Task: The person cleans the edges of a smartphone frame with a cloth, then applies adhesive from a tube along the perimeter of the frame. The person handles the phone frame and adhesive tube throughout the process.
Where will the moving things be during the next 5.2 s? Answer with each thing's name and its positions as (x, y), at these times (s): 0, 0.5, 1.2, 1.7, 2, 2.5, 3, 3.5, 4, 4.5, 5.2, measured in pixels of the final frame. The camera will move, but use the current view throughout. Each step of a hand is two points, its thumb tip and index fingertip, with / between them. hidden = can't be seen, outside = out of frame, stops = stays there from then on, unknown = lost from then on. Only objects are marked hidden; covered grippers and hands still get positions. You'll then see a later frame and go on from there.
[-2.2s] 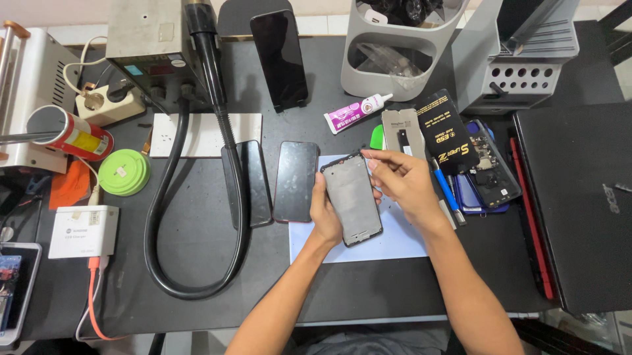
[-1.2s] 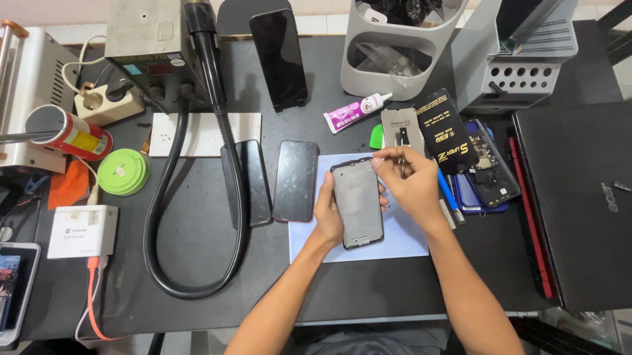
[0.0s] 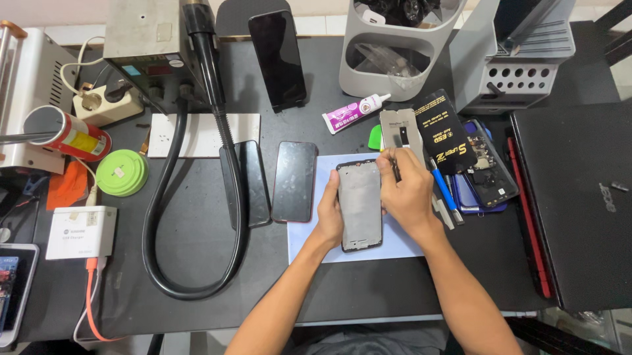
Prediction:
black curved tweezers: (396, 169) (407, 161) (395, 175) (395, 176) (387, 180) (391, 176) (395, 172) (399, 168) (393, 173) (399, 175) (407, 166)
left hand: (332, 169)/(379, 177) (332, 170)/(379, 176) (320, 165)/(367, 169) (325, 167)/(371, 173) (324, 170)/(361, 168) (325, 171)/(360, 168) (325, 174)/(359, 171) (322, 171)/(369, 175) (327, 175)/(366, 170) (333, 182)/(371, 175) (322, 175)/(370, 173)
right hand: (381, 159)/(384, 158) (393, 155)/(390, 161) (375, 170)/(374, 173) (376, 168)/(379, 174) (368, 168)/(375, 171) (366, 167)/(372, 174) (364, 166)/(372, 174) (383, 158)/(384, 161) (371, 166)/(375, 157) (378, 167)/(383, 165) (379, 162)/(384, 166)

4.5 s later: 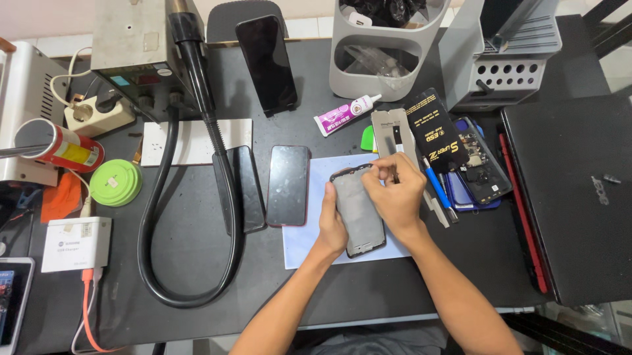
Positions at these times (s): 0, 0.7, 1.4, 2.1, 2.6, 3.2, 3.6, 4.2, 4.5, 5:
smartphone frame with gray inner plate: (357, 210) (350, 205) (335, 194) stops
black curved tweezers: (392, 176) (400, 166) (382, 176) (375, 181) (373, 182) (369, 182) (375, 179) (377, 180) (376, 179) (372, 179)
left hand: (327, 185)/(364, 176) (315, 178)/(363, 174) (296, 172)/(347, 167) (301, 172)/(347, 169) (299, 174)/(340, 167) (298, 174)/(335, 163) (299, 174)/(337, 164) stops
right hand: (371, 168)/(375, 166) (371, 163)/(376, 166) (368, 174)/(363, 154) (357, 181)/(357, 177) (353, 178)/(353, 177) (352, 180)/(351, 169) stops

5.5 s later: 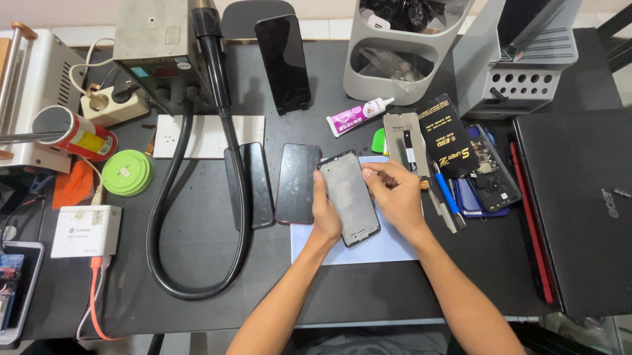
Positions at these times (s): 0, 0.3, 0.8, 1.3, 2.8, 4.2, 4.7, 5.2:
smartphone frame with gray inner plate: (349, 198) (351, 199) (356, 203) (356, 219) (355, 212) stops
black curved tweezers: (386, 178) (389, 176) (397, 170) (392, 175) (375, 184) (374, 182) (372, 189) (374, 183)
left hand: (316, 174)/(356, 169) (318, 171)/(363, 171) (330, 165)/(373, 171) (343, 165)/(383, 183) (336, 163)/(370, 175) (344, 172)/(368, 174) stops
right hand: (365, 174)/(362, 168) (369, 171)/(367, 167) (376, 166)/(379, 159) (354, 203)/(369, 161) (363, 178)/(366, 170) (363, 175)/(367, 171) (359, 181)/(361, 175) (361, 176)/(365, 173)

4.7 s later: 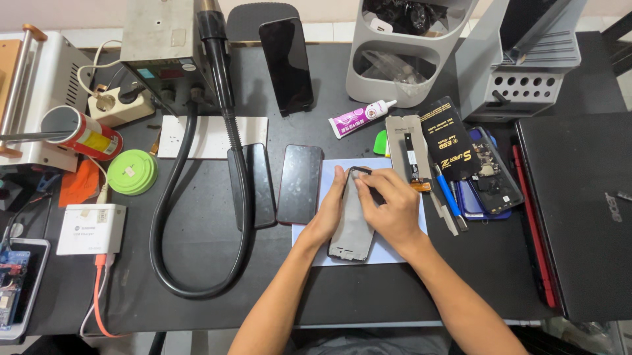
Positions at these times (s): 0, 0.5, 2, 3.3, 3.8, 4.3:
smartphone frame with gray inner plate: (355, 215) (357, 213) (359, 224) (350, 195) stops
black curved tweezers: (373, 190) (376, 185) (393, 181) (389, 187) (362, 212) (361, 209)
left hand: (338, 169)/(372, 176) (342, 171)/(372, 174) (353, 173)/(388, 199) (321, 160)/(359, 163) stops
right hand: (360, 182)/(363, 177) (363, 178)/(367, 174) (376, 179)/(377, 176) (370, 185)/(371, 176) (354, 215)/(352, 207) (352, 212)/(350, 205)

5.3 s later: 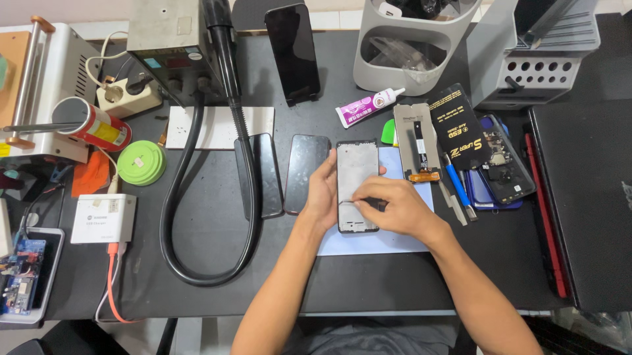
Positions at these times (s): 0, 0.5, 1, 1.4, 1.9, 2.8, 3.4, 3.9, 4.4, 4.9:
smartphone frame with gray inner plate: (357, 187) (362, 189) (363, 194) (363, 194) (363, 195) (362, 196) (365, 202) stops
black curved tweezers: (368, 202) (372, 179) (379, 161) (381, 163) (381, 165) (380, 164) (389, 166) (367, 159) (387, 163) (384, 170)
left hand: (331, 150)/(370, 153) (338, 155)/(368, 157) (346, 159)/(375, 163) (348, 156)/(375, 145) (349, 156)/(376, 147) (348, 157)/(372, 148) (356, 162)/(386, 178) (354, 162)/(383, 172) (355, 160)/(386, 173) (356, 164)/(384, 168)
right hand: (359, 204)/(357, 197) (363, 180)/(364, 172) (370, 167)/(375, 158) (369, 165)/(374, 156) (368, 165)/(371, 156) (369, 164)/(373, 158) (371, 164)/(376, 149) (366, 162)/(370, 150) (375, 159)/(379, 150) (372, 156)/(377, 149)

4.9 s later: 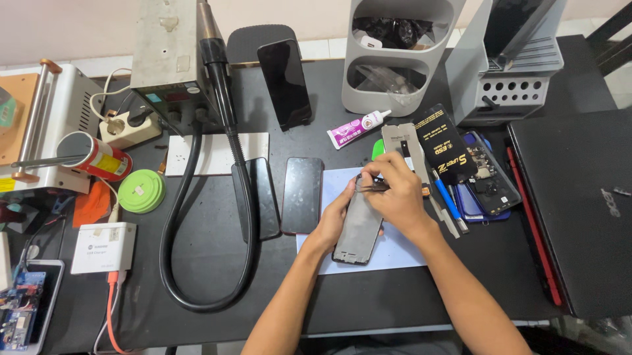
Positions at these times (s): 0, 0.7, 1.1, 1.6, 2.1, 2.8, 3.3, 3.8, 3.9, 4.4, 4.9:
black curved tweezers: (375, 187) (376, 181) (376, 182) (375, 179) (392, 181) (395, 177) (370, 182) (410, 170) (418, 166) hidden hidden
left hand: (349, 183)/(376, 186) (342, 178)/(369, 171) (343, 177)/(370, 172) (343, 176)/(368, 171) (341, 178)/(367, 169) (353, 182)/(386, 195) (355, 184)/(382, 199) (342, 176)/(372, 168) (336, 172)/(365, 162) (326, 168)/(358, 163) (329, 180)/(359, 166)
right hand: (363, 175)/(368, 168) (365, 180)/(371, 177) (364, 181)/(371, 177) (362, 179)/(370, 178) (377, 174)/(384, 173) (376, 174)/(379, 169) (372, 183)/(372, 176) (395, 164)/(399, 165) (403, 159)/(408, 162) (412, 170)/(416, 163) (415, 181)/(420, 177)

